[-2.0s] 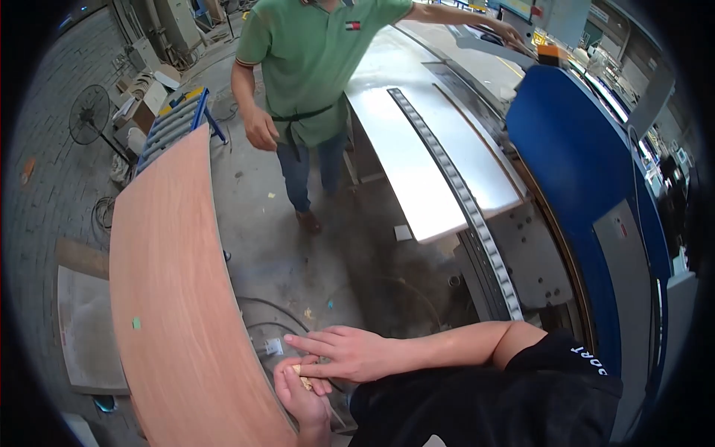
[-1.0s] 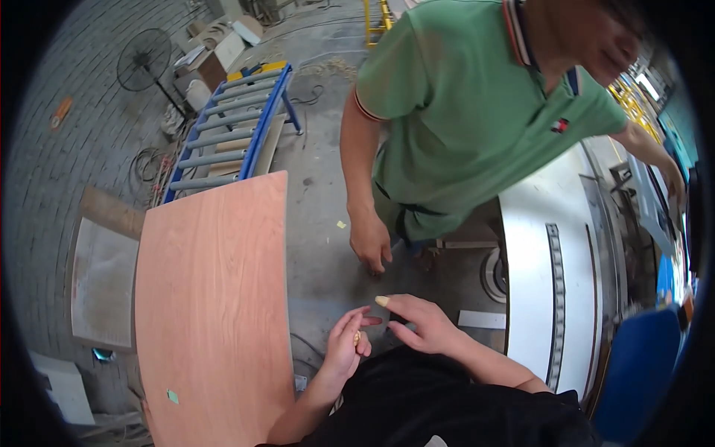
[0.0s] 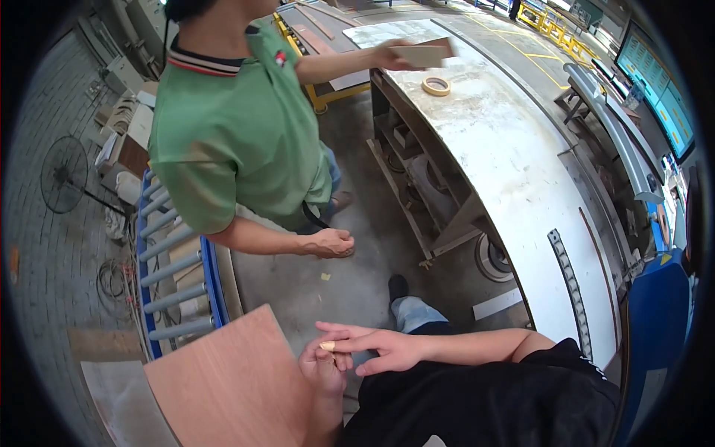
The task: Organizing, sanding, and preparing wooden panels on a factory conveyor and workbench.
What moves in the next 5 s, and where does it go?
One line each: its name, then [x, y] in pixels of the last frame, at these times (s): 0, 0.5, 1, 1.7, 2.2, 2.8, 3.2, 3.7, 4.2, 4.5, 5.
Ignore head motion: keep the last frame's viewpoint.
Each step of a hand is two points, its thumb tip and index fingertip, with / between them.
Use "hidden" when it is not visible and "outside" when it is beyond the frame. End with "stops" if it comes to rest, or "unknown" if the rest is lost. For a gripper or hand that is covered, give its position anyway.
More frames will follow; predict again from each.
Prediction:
crumpled ball of masking tape: [333, 359] hidden hidden hidden hidden [389, 37] stops
left hand: [317, 351]/[335, 335] [367, 191]/[368, 187] [272, 142]/[295, 138] [281, 127]/[284, 132] [261, 117]/[262, 122] [274, 85]/[274, 90] [283, 75]/[283, 79] [267, 79]/[267, 84] [340, 64]/[344, 64] [349, 62]/[354, 64] [345, 65]/[347, 69]
right hand: [360, 372]/[324, 348] [390, 209]/[358, 193] [299, 145]/[286, 125] [362, 48]/[371, 44] [392, 39]/[401, 39] [391, 39]/[401, 34] [361, 24]/[369, 18] [345, 20]/[355, 19] [354, 21]/[362, 17] [350, 34]/[358, 31] [426, 88]/[441, 89]

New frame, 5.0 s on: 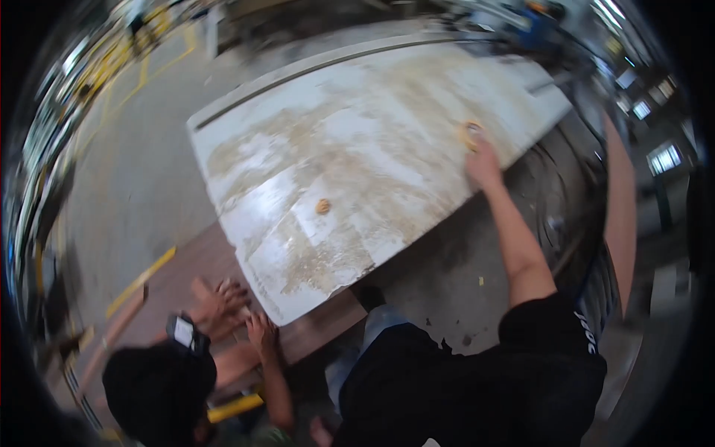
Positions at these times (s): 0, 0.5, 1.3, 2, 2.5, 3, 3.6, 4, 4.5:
masking tape roll: [471, 135] [371, 240] [343, 321] [354, 349] [363, 351] [360, 350] [354, 341] [354, 341] [370, 302]
short twisted strip of masking tape: hidden hidden hidden [342, 368] [353, 380] [344, 375] [335, 365] [328, 359] [320, 350]
left hand: [265, 307]/[273, 304] [376, 311]/[352, 296] [341, 350]/[332, 341] [331, 382]/[329, 381] [355, 370]/[345, 382] [332, 385]/[286, 387] [358, 370]/[355, 372] [365, 377]/[363, 376] [326, 359]/[312, 347]
right hand: [472, 154]/[478, 137] [402, 228]/[387, 197] [371, 314]/[344, 269] [372, 350]/[333, 323] [374, 355]/[341, 336] [374, 362]/[342, 350] [372, 357]/[339, 361] [369, 356]/[342, 362] [386, 295]/[353, 267]

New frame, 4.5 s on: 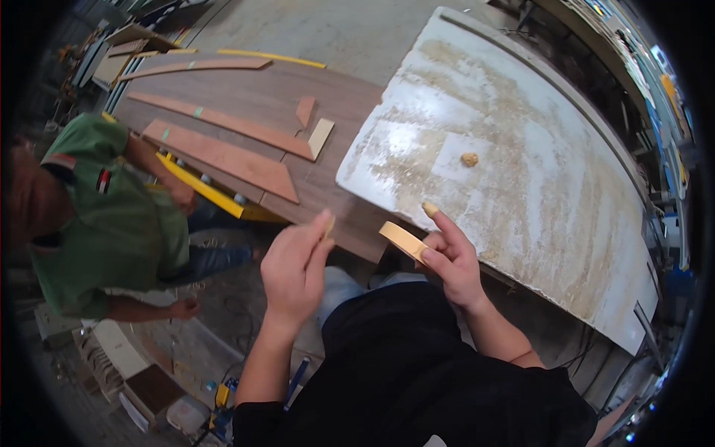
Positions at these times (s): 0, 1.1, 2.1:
masking tape roll: [407, 244] [485, 236] [408, 169]
short twisted strip of masking tape: [330, 226] [450, 175] [304, 203]
left hand: [323, 239]/[328, 215] [437, 177]/[433, 180] [301, 204]/[299, 208]
right hand: [421, 255]/[424, 207] [494, 249]/[506, 220] [400, 187]/[412, 167]

